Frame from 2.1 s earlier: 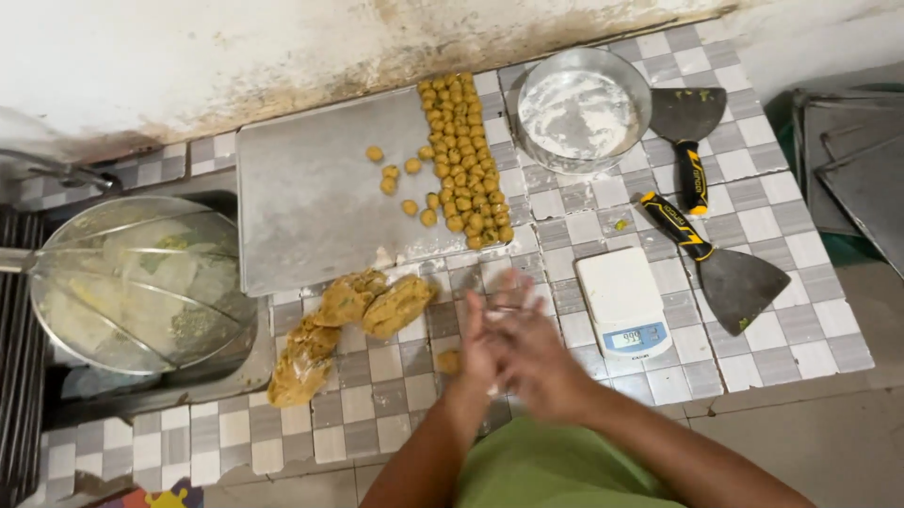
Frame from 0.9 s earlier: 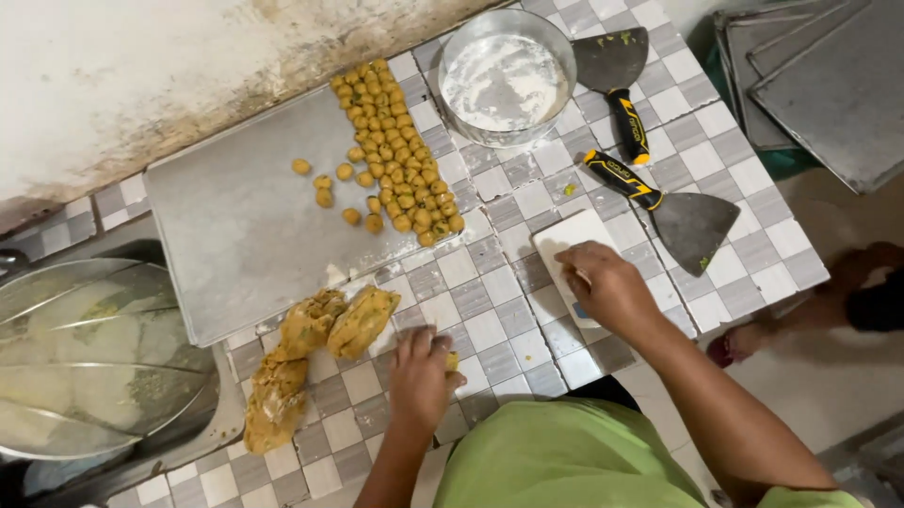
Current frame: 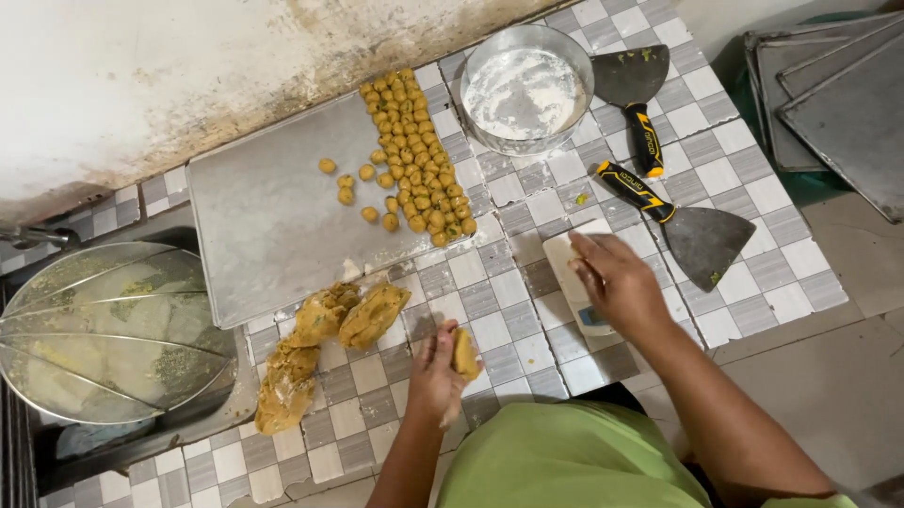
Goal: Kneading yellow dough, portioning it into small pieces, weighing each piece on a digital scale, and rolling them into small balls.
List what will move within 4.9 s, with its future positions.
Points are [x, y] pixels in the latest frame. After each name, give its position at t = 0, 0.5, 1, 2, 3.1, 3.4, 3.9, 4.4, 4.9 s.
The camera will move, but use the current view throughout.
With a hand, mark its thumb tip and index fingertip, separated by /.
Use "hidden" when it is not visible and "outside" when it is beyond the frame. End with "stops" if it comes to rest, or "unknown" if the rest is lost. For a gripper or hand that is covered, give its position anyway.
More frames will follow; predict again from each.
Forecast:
palm-sized yellow dough lump: [465, 354] [490, 363] [491, 342] [551, 354] [512, 337] [501, 333] [501, 333] [502, 341] [490, 336]
small yellow dough piece: [576, 262] [601, 250] [605, 248] [360, 229] stops
small yellow dough piece: hidden hidden hidden hidden [609, 281] [609, 281] [582, 284] [519, 329] [556, 288]
left hand: [450, 337]/[458, 328] [520, 368]/[459, 300] [500, 335]/[488, 310] [567, 348]/[556, 335] [488, 316]/[540, 271] [491, 334]/[535, 276] [485, 340]/[464, 299] [518, 355]/[505, 330] [508, 343]/[490, 326]
right hand: [576, 270]/[565, 244] [517, 375]/[491, 351] [613, 274]/[616, 239] [585, 359]/[574, 344] [521, 405]/[494, 350] [490, 377]/[477, 341] [580, 293]/[576, 280] [515, 346]/[515, 321] [596, 256]/[588, 251]

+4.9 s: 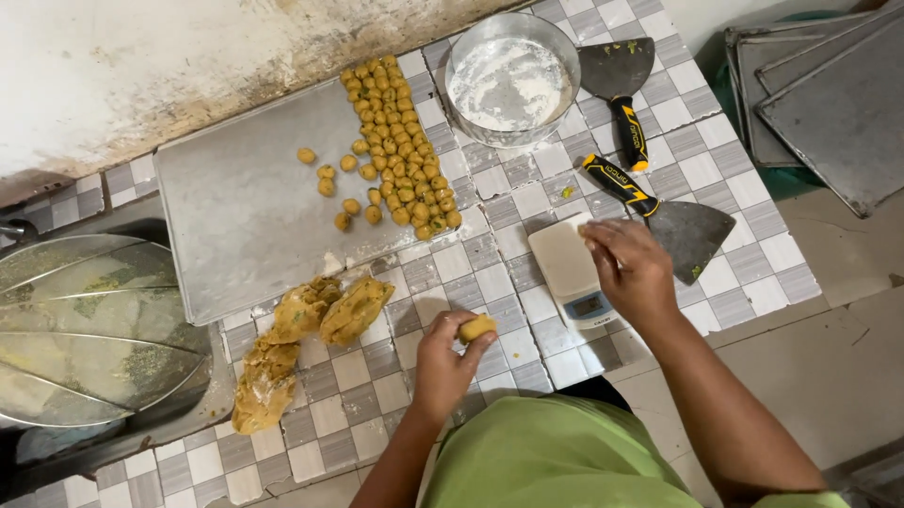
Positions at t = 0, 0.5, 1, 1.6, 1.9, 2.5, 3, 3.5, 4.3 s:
palm-sized yellow dough lump: [476, 329] [513, 333] [532, 346] [498, 333] [505, 325] [507, 323] [523, 318] [489, 317] [505, 327]
small yellow dough piece: [542, 280] [577, 241] [577, 241] [574, 242] [584, 239] [576, 239] [550, 283] [579, 250] [535, 316]
left hand: [495, 336]/[477, 319] [522, 335]/[519, 328] [547, 347]/[548, 345] [507, 334]/[498, 325] [516, 335]/[504, 318] [516, 331]/[505, 316] [533, 324]/[524, 310] [505, 328]/[484, 307] [527, 316]/[518, 310]
right hand: [583, 248]/[575, 242] [533, 347]/[524, 304] [547, 360]/[529, 330] [590, 262]/[570, 233] [612, 233]/[597, 207] [580, 259]/[562, 246] [560, 288]/[543, 277] [612, 234]/[601, 214] [535, 320]/[529, 307]

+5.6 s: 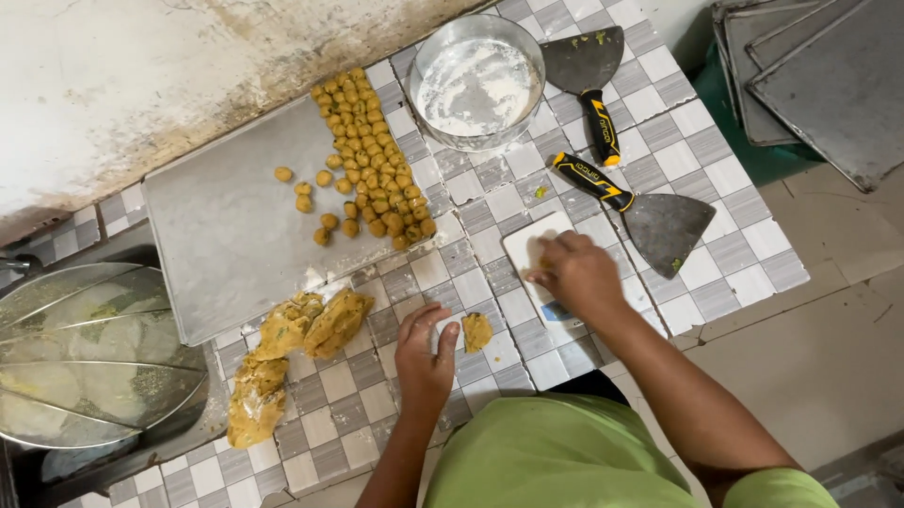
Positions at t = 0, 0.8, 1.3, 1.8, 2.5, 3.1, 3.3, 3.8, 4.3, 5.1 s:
palm-sized yellow dough lump: [476, 332] [476, 332] [476, 332] [476, 332] [474, 339] [472, 345] [479, 338] [480, 346] [417, 322] [447, 311]
small yellow dough piece: [544, 262] [388, 236] [295, 219] stops
small yellow dough piece: hidden hidden hidden hidden hidden hidden hidden [542, 298] [535, 247] [497, 324]
left hand: [454, 326]/[448, 312] [472, 339]/[477, 338] [477, 348]/[471, 318] [473, 346]/[460, 340] [348, 330]/[417, 282] [475, 369]/[461, 317] [479, 351]/[476, 328] [491, 351]/[478, 342] [421, 342]/[410, 319] [484, 336]/[481, 327]
right hand: [540, 275]/[544, 249] [463, 360]/[455, 339] [584, 245]/[587, 219] [559, 245]/[568, 218] [383, 408]/[333, 361] [476, 278]/[484, 227] [483, 342]/[472, 293] [531, 313]/[523, 308] [606, 238]/[597, 232] [501, 334]/[495, 319]

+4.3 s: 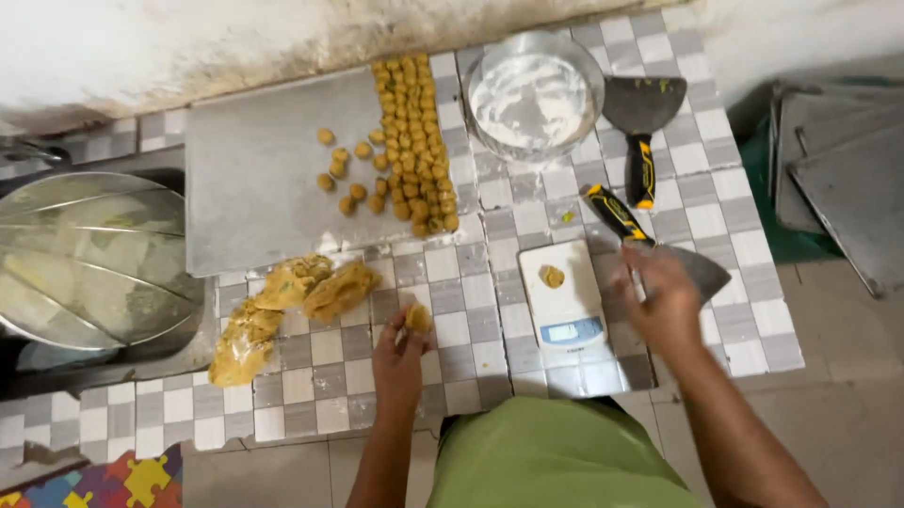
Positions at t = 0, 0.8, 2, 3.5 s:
palm-sized yellow dough lump: [418, 319] [449, 316] stops
small yellow dough piece: [551, 275] [495, 339] [559, 293] [559, 293]
left hand: [419, 339]/[413, 314] [482, 347]/[480, 339] [431, 346]/[434, 328] [439, 352]/[428, 313]
right hand: [621, 283]/[614, 276] [497, 350]/[495, 335] [643, 306]/[639, 284] [539, 304]/[546, 279]

